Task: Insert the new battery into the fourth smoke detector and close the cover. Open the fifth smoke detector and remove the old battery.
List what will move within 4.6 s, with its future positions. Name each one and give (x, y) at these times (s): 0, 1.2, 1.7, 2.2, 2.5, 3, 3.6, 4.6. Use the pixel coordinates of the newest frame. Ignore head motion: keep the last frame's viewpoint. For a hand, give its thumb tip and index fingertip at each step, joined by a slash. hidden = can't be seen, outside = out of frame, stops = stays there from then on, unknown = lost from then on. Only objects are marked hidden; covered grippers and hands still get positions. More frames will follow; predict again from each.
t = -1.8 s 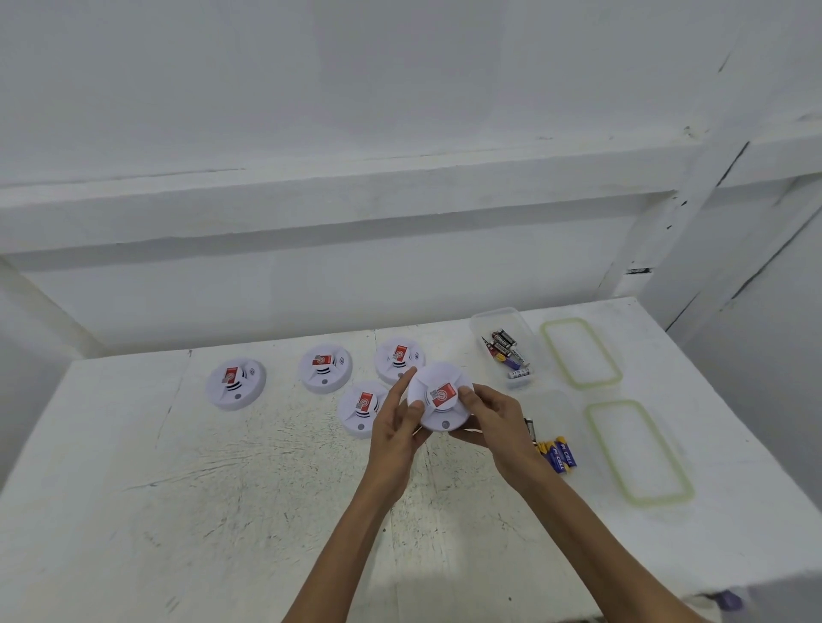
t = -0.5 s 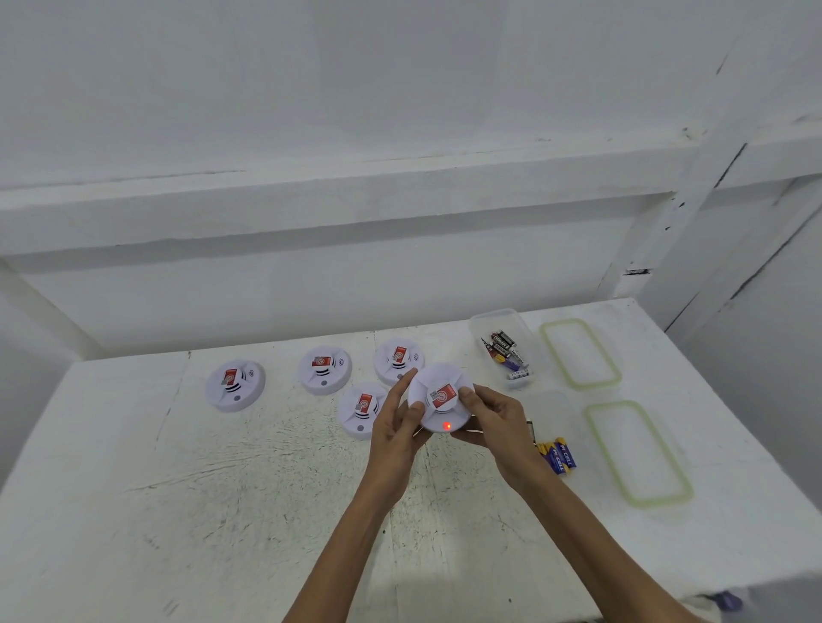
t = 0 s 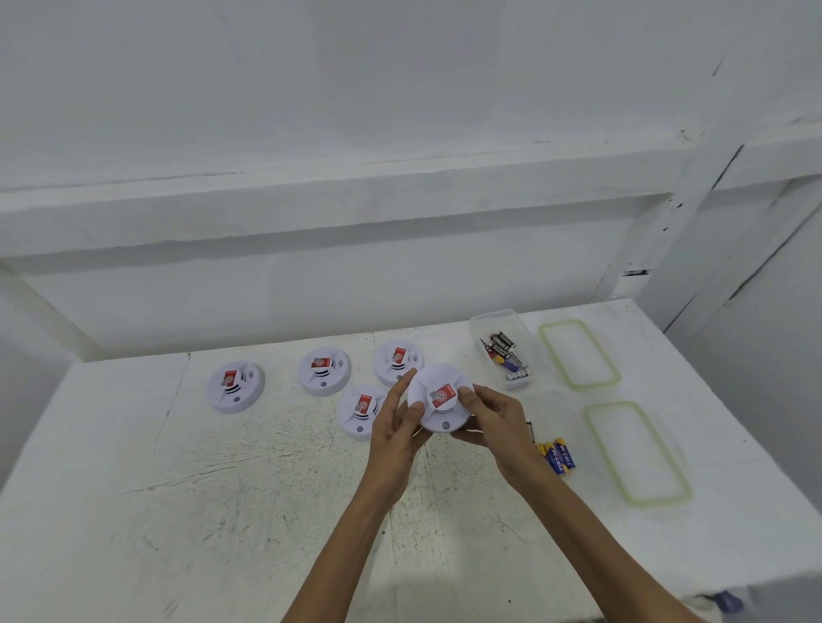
white round smoke detector: (441, 397) (380, 402) (282, 445) (278, 444) (269, 447) stops
white round smoke detector: (361, 410) (361, 410) (361, 410) (361, 410) (361, 410) (366, 410) (395, 390) (423, 453)
white detector back cover: hidden hidden hidden hidden hidden hidden (395, 389) (424, 449)
left hand: (421, 401)/(413, 373) (355, 411)/(347, 384) (288, 450)/(257, 430) (294, 468)/(264, 438) (334, 442)/(297, 399) (369, 435)/(360, 415) (413, 427)/(375, 367) (440, 472)/(419, 429)
right hand: (462, 390)/(452, 386) (395, 392)/(387, 391) (294, 435)/(295, 450) (304, 431)/(297, 433) (356, 406)/(345, 403) (370, 439)/(380, 397) (419, 382)/(420, 386) (417, 465)/(433, 423)

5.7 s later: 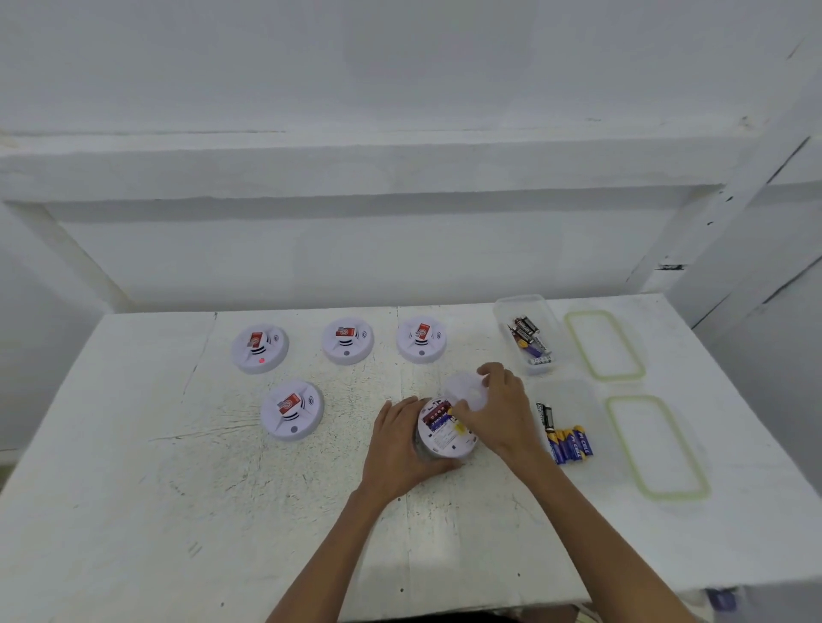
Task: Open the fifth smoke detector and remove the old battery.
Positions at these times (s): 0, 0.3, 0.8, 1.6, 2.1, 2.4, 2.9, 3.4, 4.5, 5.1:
white round smoke detector: (446, 429) (445, 428) (444, 427) (443, 426) (444, 425) (451, 421) (466, 418) (466, 418) (463, 411) (464, 411)
white detector back cover: (465, 392) (474, 386) (478, 381) stops
blue and yellow battery: (441, 420) (441, 420) (441, 420) (439, 423) (439, 423) (447, 416) (566, 393) (556, 405) (559, 418) (559, 418)
red battery: (434, 412) (434, 412) (434, 412) (434, 412) (434, 412) (434, 412) (434, 412) (434, 412) (477, 402) (475, 401)
left hand: (463, 460)/(434, 405) (460, 461)/(434, 405) (467, 460)/(435, 407) (466, 459)/(433, 409) (465, 454)/(433, 409) (475, 445)/(439, 407) (483, 449)/(437, 398) (481, 448)/(436, 398) (467, 439)/(441, 395) (465, 439)/(448, 398)
right hand: (458, 405)/(480, 373) (470, 394)/(478, 387) (455, 398)/(457, 400) (444, 394)/(457, 411) (447, 396)/(456, 398) (452, 396)/(455, 393) (564, 393)/(567, 394) (561, 399)/(558, 394) (471, 402)/(478, 396) (472, 394)/(477, 386)

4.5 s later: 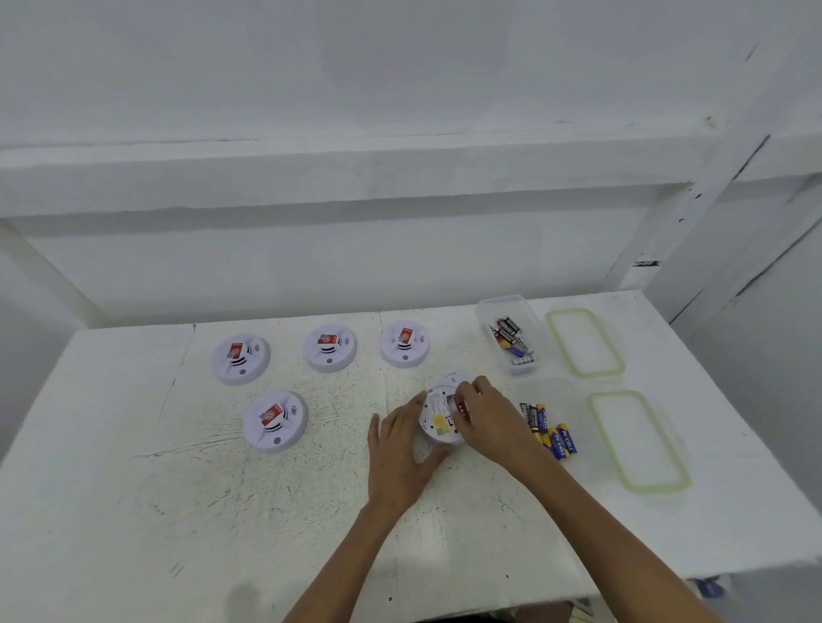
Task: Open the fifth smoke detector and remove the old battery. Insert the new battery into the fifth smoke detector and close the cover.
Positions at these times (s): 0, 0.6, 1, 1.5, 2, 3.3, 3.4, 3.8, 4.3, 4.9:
white round smoke detector: (444, 415) (446, 415) (443, 413) (445, 412) (451, 411) (440, 392) stops
red battery: (459, 406) (457, 405) (458, 402) (465, 404) (564, 402) (544, 409) stops
black battery: hidden hidden hidden hidden hidden hidden hidden (501, 326) (506, 324) (479, 346)
left hand: (452, 442)/(425, 399) (450, 443)/(432, 402) (448, 442)/(432, 400) (454, 440)/(433, 399) (459, 441)/(437, 400) (448, 421)/(428, 380) stops
right hand: (454, 404)/(462, 399) (455, 397)/(461, 389) (458, 398)/(463, 394) (462, 395)/(470, 394) (560, 397)/(564, 396) (536, 341)/(524, 339) (532, 340)/(517, 335) (515, 336)/(513, 334) (508, 332)/(511, 320) (473, 352)/(474, 336)

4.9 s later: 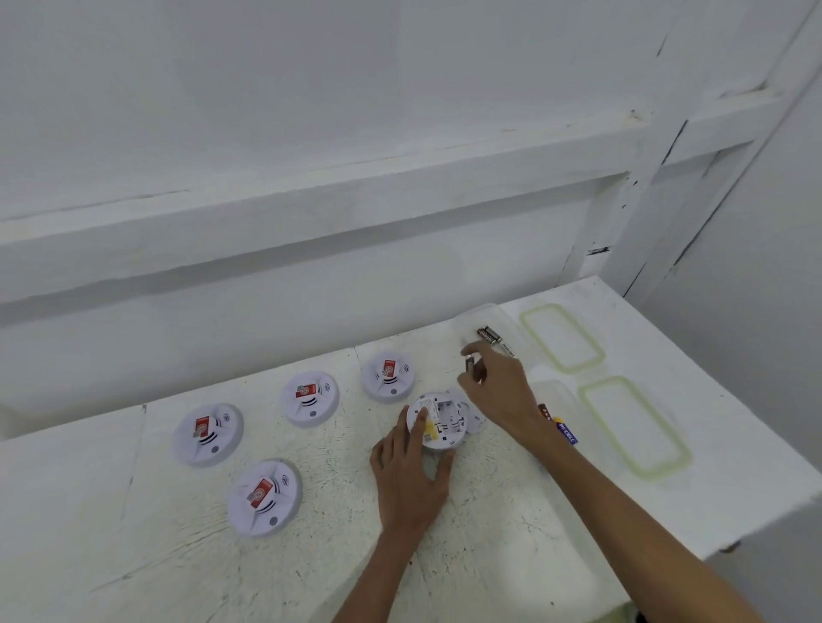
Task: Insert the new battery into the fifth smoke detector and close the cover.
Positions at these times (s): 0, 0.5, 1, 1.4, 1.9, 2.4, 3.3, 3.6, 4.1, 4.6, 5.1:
black battery: (470, 367) (457, 389) (464, 389) (449, 410) (444, 417) stops
right hand: (466, 374)/(463, 358) (458, 392)/(455, 374) (467, 387)/(465, 375) (451, 404)/(443, 388) (444, 408)/(444, 400) (451, 410)/(450, 396) (453, 406)/(445, 393) (448, 431)/(445, 394) (492, 334)/(480, 335) (499, 346)/(494, 334) (495, 334)/(495, 329)

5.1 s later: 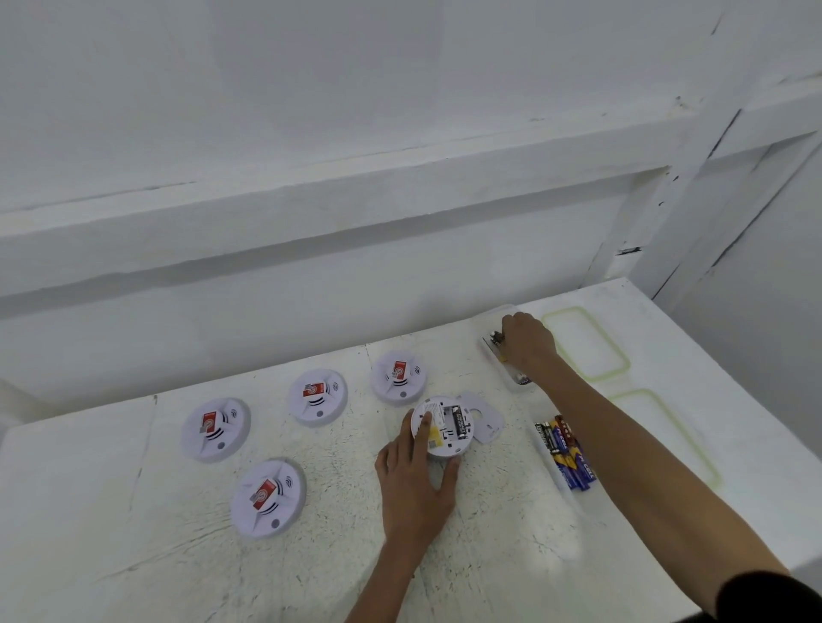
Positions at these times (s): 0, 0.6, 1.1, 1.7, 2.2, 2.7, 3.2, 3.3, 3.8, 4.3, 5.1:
white round smoke detector: (442, 426) (442, 427) (440, 429) (441, 428) (443, 430) (423, 434) (421, 432) (420, 431) (425, 431) stops
white detector back cover: (480, 417) (480, 417) hidden hidden hidden (470, 413) (451, 403) (437, 415) (427, 426) stops
black battery: (498, 338) (462, 382) (449, 426) (449, 422) (450, 428) (431, 428) (431, 428) hidden hidden hidden hidden
left hand: (456, 457)/(426, 415) (456, 457)/(426, 417) (455, 457)/(425, 414) (455, 456)/(425, 415) (455, 459)/(427, 418) (451, 458)/(390, 421) (448, 455)/(393, 418) (444, 458)/(389, 421) (447, 458)/(386, 418) (445, 457)/(403, 426) (448, 457)/(413, 420)
right hand: (513, 337)/(513, 332) (453, 391)/(462, 380) (446, 441)/(449, 411) (443, 437)/(447, 402) (453, 409)/(455, 405) (469, 431)/(480, 401) (446, 421)/(467, 386) (433, 434)/(443, 387) (435, 443)/(424, 392) (437, 441)/(425, 396) (431, 439)/(424, 403)

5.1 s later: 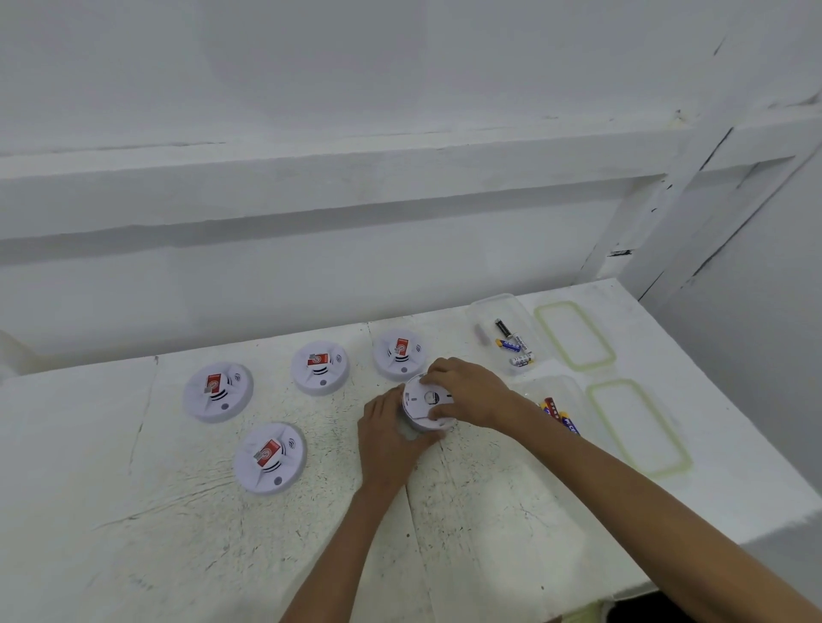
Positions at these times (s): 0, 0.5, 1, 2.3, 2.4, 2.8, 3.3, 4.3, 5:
left hand: (446, 426)/(412, 394) (445, 428)/(408, 388) (446, 430)/(409, 388) (425, 412)/(413, 383) (422, 412)/(413, 384) (412, 408)/(392, 374) (429, 412)/(405, 375) (420, 411)/(407, 376) (428, 416)/(401, 379)
right hand: (429, 411)/(423, 378) (429, 412)/(421, 379) (424, 418)/(428, 380) (453, 404)/(446, 385) (454, 405)/(444, 389) (445, 389)/(437, 397) (437, 407)/(438, 382) (457, 393)/(432, 394) (444, 394)/(431, 387)

